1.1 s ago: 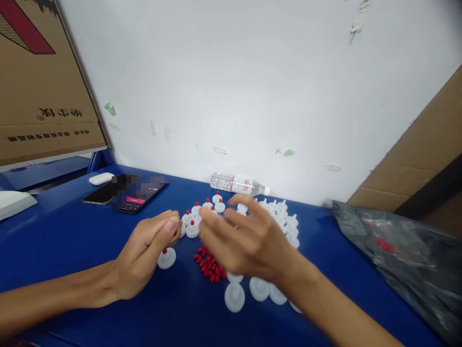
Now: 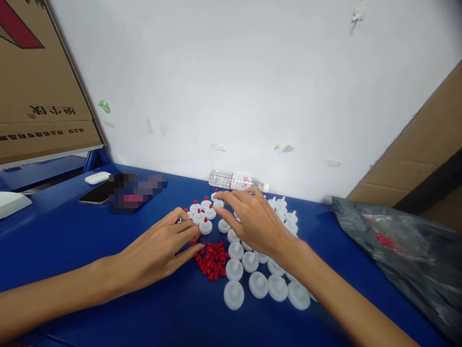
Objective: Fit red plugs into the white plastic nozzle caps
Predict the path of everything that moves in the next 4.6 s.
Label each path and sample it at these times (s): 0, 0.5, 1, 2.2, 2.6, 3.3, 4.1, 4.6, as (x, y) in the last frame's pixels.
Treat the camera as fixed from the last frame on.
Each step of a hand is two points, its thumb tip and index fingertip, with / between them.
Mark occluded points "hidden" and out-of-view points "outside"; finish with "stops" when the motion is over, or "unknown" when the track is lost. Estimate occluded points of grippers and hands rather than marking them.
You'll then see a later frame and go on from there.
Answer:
white plastic nozzle cap: (206, 227) (206, 227) (206, 227) (206, 227) (204, 229) (220, 226) (204, 232) hidden
small red plug: (206, 219) (206, 219) (206, 219) (206, 219) hidden hidden hidden (195, 232)
left hand: (200, 244)/(194, 247) (199, 247)/(195, 251) (200, 244)/(210, 244) (198, 242)/(211, 243) (193, 240)/(210, 244) (190, 225)/(200, 218) (179, 232)/(176, 250) (194, 234)/(199, 235)
right hand: (219, 209)/(214, 199) (212, 213)/(206, 202) (219, 212)/(210, 203) (215, 221)/(210, 218) (206, 233)/(200, 229) (209, 230)/(209, 228) (208, 230)/(205, 242) (224, 208)/(227, 221)

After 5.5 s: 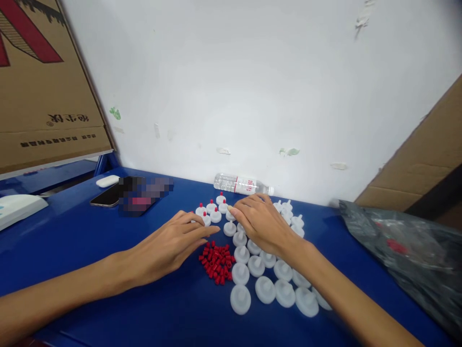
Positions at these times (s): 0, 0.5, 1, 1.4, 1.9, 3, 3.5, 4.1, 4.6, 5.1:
white plastic nozzle cap: hidden hidden (211, 201) (200, 220) hidden hidden hidden hidden hidden hidden
white plastic nozzle cap: hidden hidden hidden hidden hidden hidden (208, 215) (190, 215) (228, 200) hidden
small red plug: hidden hidden (203, 188) (198, 205) (190, 230) hidden hidden hidden hidden hidden
left hand: (202, 240)/(220, 231) (200, 235)/(216, 230) (185, 209)/(195, 200) (187, 214)/(185, 225) (195, 232)/(193, 238) (202, 250)/(218, 250) (196, 224)/(199, 213) (185, 220)/(179, 236) (183, 217)/(173, 235) (200, 246)/(207, 242)
right hand: (232, 209)/(234, 218) (224, 204)/(221, 208) (211, 205)/(202, 202) (197, 230)/(192, 220) (229, 195)/(223, 189) (210, 219)/(208, 222) (207, 222)/(195, 209) (197, 226)/(184, 231) (222, 201)/(219, 199) (216, 212)/(212, 218)

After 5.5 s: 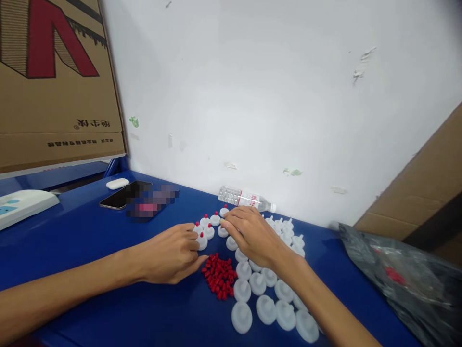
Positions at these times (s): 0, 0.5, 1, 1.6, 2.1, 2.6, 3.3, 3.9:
white plastic nozzle cap: hidden hidden (209, 238) (209, 232) (244, 209) hidden hidden hidden
white plastic nozzle cap: (178, 269) (178, 269) (178, 269) (178, 269) (178, 269) (178, 269) (178, 269) (200, 240)
small red plug: hidden hidden (194, 234) (202, 243) (209, 250) hidden hidden hidden
left hand: (206, 256)/(185, 266) (190, 224)/(177, 248) (199, 234)/(197, 239) (205, 221)/(188, 241) (208, 254)/(211, 260) (210, 265)/(221, 264) (188, 238)/(159, 236) (192, 233)/(171, 238)
right hand: (225, 223)/(222, 229) (161, 293)/(181, 243) (206, 243)/(204, 240) (210, 236)/(207, 235) (243, 210)/(237, 208) (222, 237)/(220, 237) (221, 229)/(217, 231) (207, 241)/(205, 227)

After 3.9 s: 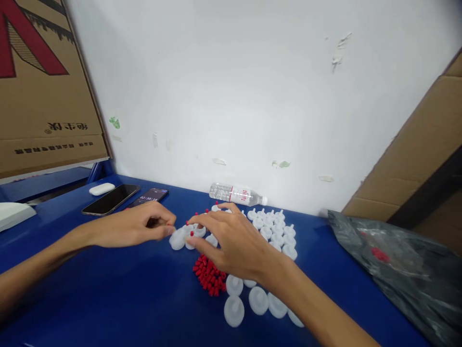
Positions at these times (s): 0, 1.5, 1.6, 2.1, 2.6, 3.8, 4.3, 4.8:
white plastic nozzle cap: (177, 240) (296, 216) (294, 219) hidden hidden hidden hidden hidden
white plastic nozzle cap: (191, 242) (191, 242) (191, 242) (191, 242) (190, 247) (209, 260) (322, 205) (308, 236)
left hand: (176, 233)/(154, 240) (199, 264)/(216, 259) (198, 257)/(214, 250) (193, 238)/(195, 236) (193, 244)/(192, 239) (188, 256)/(197, 266) (197, 247)/(200, 256) (198, 255)/(213, 253)
right hand: (189, 240)/(189, 226) (295, 211)/(295, 213) (294, 214)/(293, 216) (297, 207)/(294, 212) (246, 226)/(242, 226) (199, 269)/(205, 251) (311, 204)/(314, 203) (306, 228)/(309, 232)

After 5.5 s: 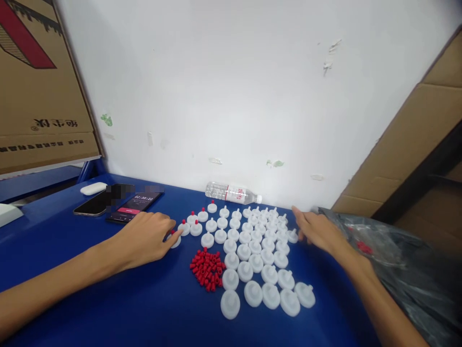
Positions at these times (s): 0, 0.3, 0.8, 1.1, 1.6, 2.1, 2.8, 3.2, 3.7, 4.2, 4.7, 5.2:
white plastic nozzle cap: (175, 240) (188, 231) (209, 261) (230, 252) (310, 214) (293, 225) hidden hidden hidden hidden hidden hidden
white plastic nozzle cap: (184, 229) (184, 229) (184, 229) (184, 229) (184, 229) (185, 228) (186, 227) (209, 252) (232, 240) (297, 233) (295, 249) (296, 249)
small red plug: hidden (179, 227) (191, 261) hidden hidden hidden hidden hidden hidden hidden hidden hidden
small red plug: (183, 222) (183, 222) (183, 222) (183, 222) hidden hidden (184, 220) (195, 252) hidden hidden hidden hidden
small red plug: (196, 222) (196, 222) (196, 222) (196, 222) (196, 222) (196, 222) (196, 222) (196, 222) (196, 222) (196, 222) (195, 228) (194, 235)
left hand: (181, 229)/(164, 240) (186, 228)/(179, 236) (195, 263)/(199, 261) (184, 245)/(179, 264) (195, 242)/(200, 249) (200, 257)/(211, 254) (189, 222)/(182, 227) (194, 255)/(201, 254) (184, 237)/(180, 254) (200, 258)/(209, 262) (195, 234)/(205, 220) (194, 234)/(203, 219)
right hand: (294, 209)/(302, 232) (293, 197)/(292, 208) (198, 288)/(205, 251) (223, 247)/(218, 243) (302, 209)/(304, 212) (292, 218)/(292, 223) (288, 203)/(285, 199) (207, 286)/(209, 241) (229, 242)/(224, 234) (292, 228)/(299, 232) (292, 238)/(297, 244) (279, 216)/(279, 221)

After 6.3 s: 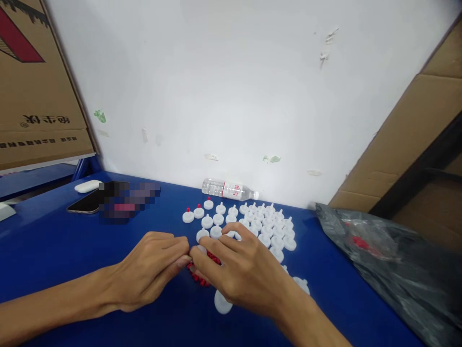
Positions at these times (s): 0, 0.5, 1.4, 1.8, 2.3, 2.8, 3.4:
white plastic nozzle cap: (204, 257) (283, 203) (290, 233) hidden hidden hidden hidden
white plastic nozzle cap: (188, 217) (188, 217) (188, 217) (184, 225) (195, 290) (263, 209) (294, 217)
small red plug: (188, 209) (188, 209) (188, 209) (182, 219) (179, 282) hidden hidden
left hand: (184, 257)/(175, 275) (191, 242)/(183, 247) (188, 221)/(192, 202) (188, 221)/(182, 223) (185, 288)/(181, 284) (174, 235)/(161, 254) (193, 260)/(206, 254)
right hand: (200, 256)/(197, 256) (278, 205)/(277, 202) (288, 222)/(290, 229) (276, 212)/(274, 215) (176, 309)/(191, 285) (257, 213)/(255, 202) (295, 211)/(295, 214)

